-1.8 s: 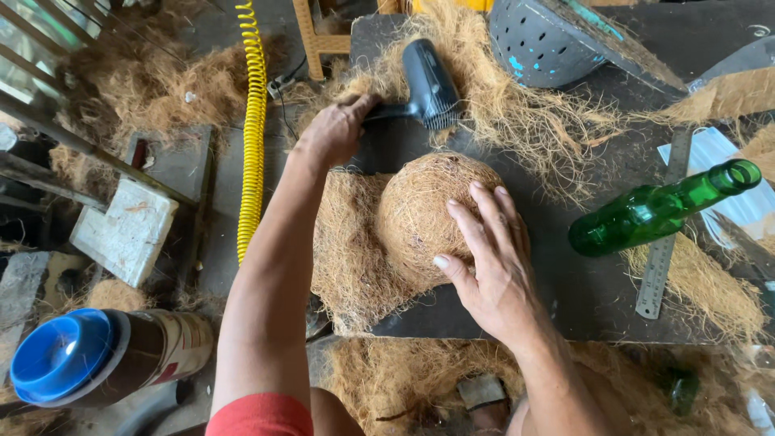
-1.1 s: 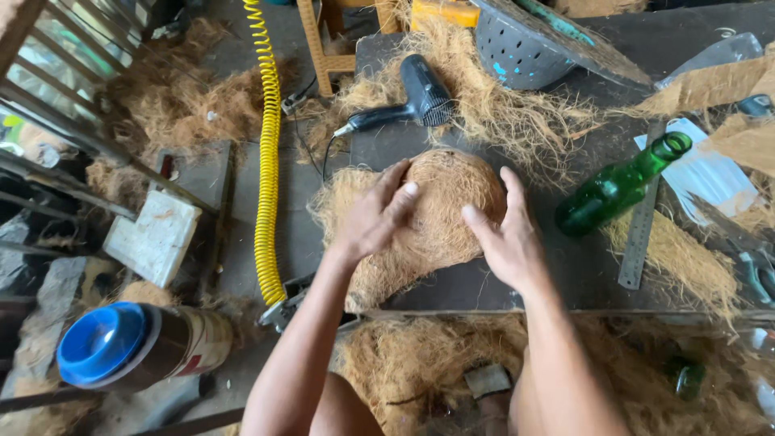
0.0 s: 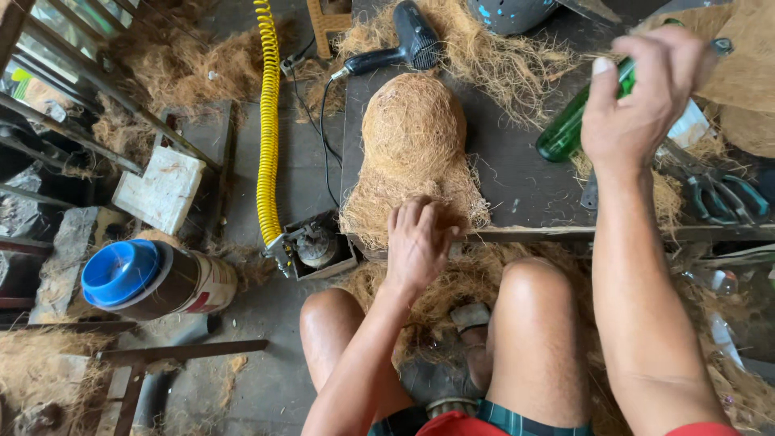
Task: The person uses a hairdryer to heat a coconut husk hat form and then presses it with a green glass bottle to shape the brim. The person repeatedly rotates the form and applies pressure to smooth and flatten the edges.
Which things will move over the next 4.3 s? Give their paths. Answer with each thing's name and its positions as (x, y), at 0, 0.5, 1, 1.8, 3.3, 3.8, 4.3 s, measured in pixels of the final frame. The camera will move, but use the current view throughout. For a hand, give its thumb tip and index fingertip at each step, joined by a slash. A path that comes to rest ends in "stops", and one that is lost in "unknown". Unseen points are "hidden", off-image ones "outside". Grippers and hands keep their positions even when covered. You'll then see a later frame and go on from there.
green glass bottle: (579, 119) (586, 101) (554, 104) (516, 148) (473, 159) (478, 139) (477, 145)
left hand: (454, 228)/(437, 206) (475, 220)/(449, 186) (460, 214)/(442, 179) (431, 121)/(378, 78) (523, 187)/(494, 144) (543, 127)/(515, 125) (540, 166)/(506, 118)
right hand: (606, 59)/(619, 49) (600, 114)/(584, 92) (551, 130)/(548, 84) (509, 178)/(524, 139) (505, 177)/(508, 161) (527, 120)/(533, 155) (536, 156)/(554, 168)

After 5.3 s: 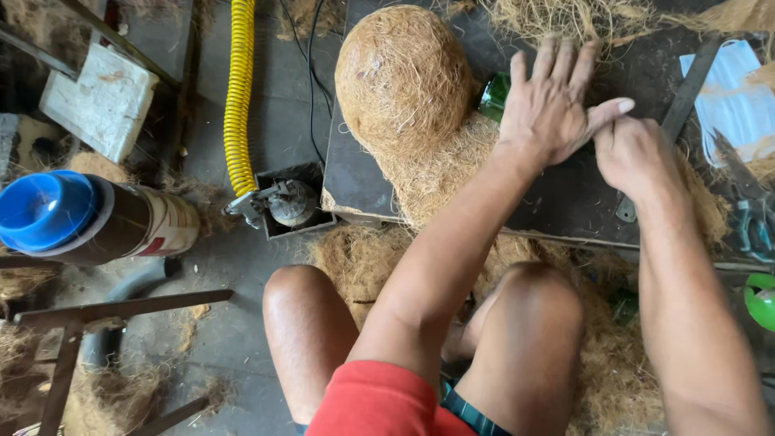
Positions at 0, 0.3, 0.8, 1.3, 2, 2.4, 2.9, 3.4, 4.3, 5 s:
coconut husk hat form: (414, 103) (414, 103) (414, 103) (414, 103) (422, 114) (426, 116) (430, 119) (414, 113) stops
green glass bottle: (527, 107) (526, 120) (525, 152) (533, 95) (527, 148) (523, 155) (513, 170) (529, 171) (510, 182) (515, 191)
left hand: (627, 104)/(590, 36) (621, 141)/(584, 60) (588, 220)/(553, 131) (641, 91)/(624, 17) (410, 127)/(345, 73) (413, 123)/(345, 70) (415, 120)/(351, 73) (418, 152)/(332, 127) (546, 225)/(530, 161) (546, 240)/(538, 169)
right hand: (602, 113)/(606, 141) (590, 142)/(595, 148) (565, 196)/(572, 155) (579, 118)/(601, 141) (547, 195)/(579, 182) (537, 206)/(571, 202) (539, 223)/(561, 212) (562, 220)/(581, 210) (553, 213)/(570, 239) (550, 222)/(579, 214)

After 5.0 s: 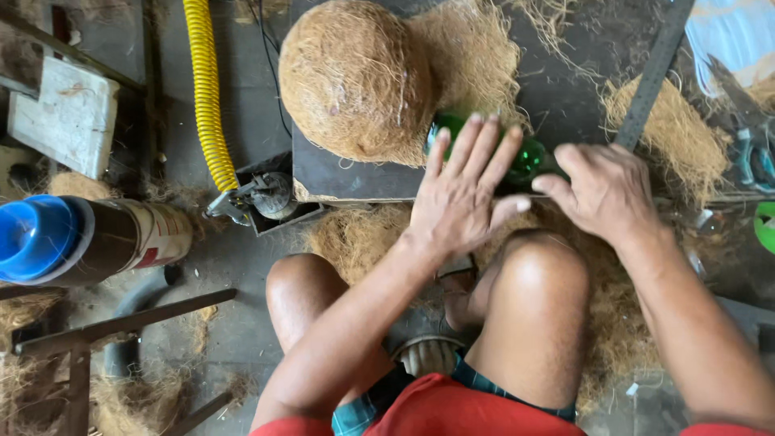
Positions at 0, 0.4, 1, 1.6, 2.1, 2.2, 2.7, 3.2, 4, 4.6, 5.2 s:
coconut husk hat form: (381, 82) (381, 82) (381, 82) (398, 89) (393, 109) (393, 108) (378, 106) (378, 106) (378, 106) (373, 81) (368, 79)
green glass bottle: (496, 154) (519, 80) (515, 81) (560, 76) (503, 152) (498, 154) (499, 133) (502, 100) (519, 61) (523, 106) (488, 144)
right hand: (538, 182)/(569, 169) (579, 49)/(586, 116) (578, 58)/(582, 96) (574, 131)/(593, 93) (537, 192)/(570, 175) (529, 194)/(567, 175) (541, 153)/(571, 158) (559, 73)/(592, 141) outside/(588, 69) (565, 154)/(577, 140) (520, 186)/(553, 179)

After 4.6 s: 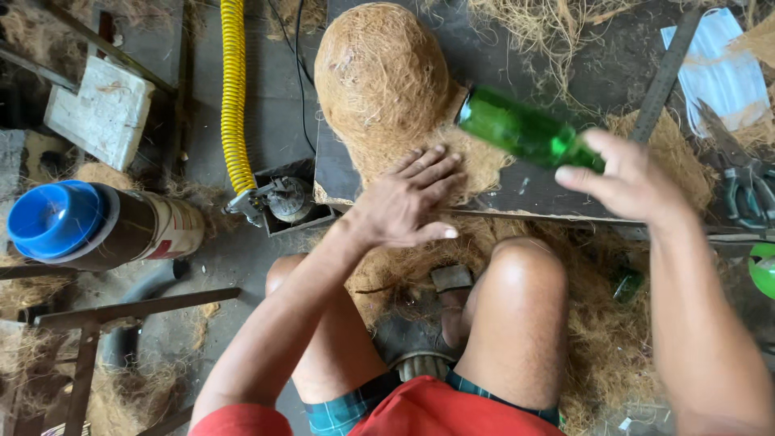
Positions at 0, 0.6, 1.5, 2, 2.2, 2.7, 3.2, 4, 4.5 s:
coconut husk hat form: (394, 99) (389, 98) (389, 98) (401, 109) (403, 108) (417, 93) (396, 99) stops
green glass bottle: (527, 131) (493, 162) (517, 108) (564, 108) (557, 115) (538, 135) (530, 144) (484, 167) (497, 142)
left hand: (456, 236)/(466, 171) (527, 218)/(517, 143) (599, 108)/(587, 39) (421, 106)/outside (415, 111)/(397, 5) (435, 55)/(356, 7) (420, 113)/(351, 59) (528, 210)/(515, 153) (565, 165)/(547, 104)
right hand: (562, 176)/(574, 165) (521, 202)/(551, 198) (561, 126)/(560, 171) (612, 135)/(613, 171) (601, 157)/(585, 170) (575, 181)/(580, 177) (566, 190)/(568, 190) (533, 196)/(545, 217) (564, 155)/(561, 165)

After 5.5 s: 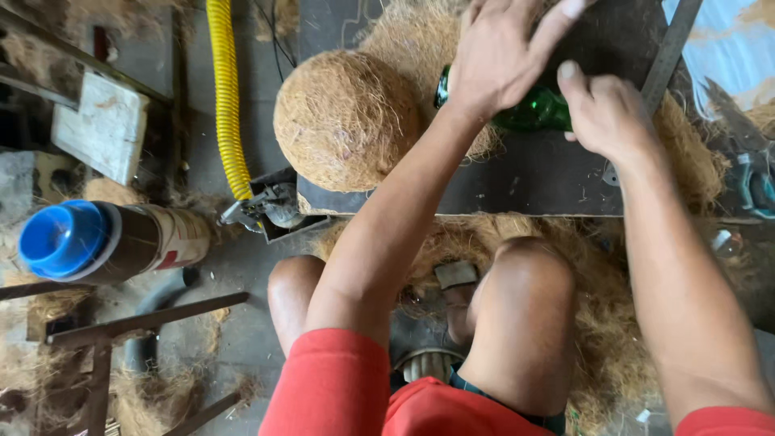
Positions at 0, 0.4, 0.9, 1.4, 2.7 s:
coconut husk hat form: (375, 107) (390, 106) (374, 129) (364, 131) (368, 133)
green glass bottle: (511, 103) (564, 76) (478, 189) (492, 127) (483, 46)
left hand: (576, 14)/(547, 20) (421, 121)/(363, 26) (417, 173)/(407, 104) (527, 81)/(501, 45) (477, 232)/(459, 165)
right hand: (567, 63)/(578, 121) (586, 147)/(587, 136) (521, 215)/(524, 193) (545, 107)/(561, 132) (505, 71)/(529, 89)

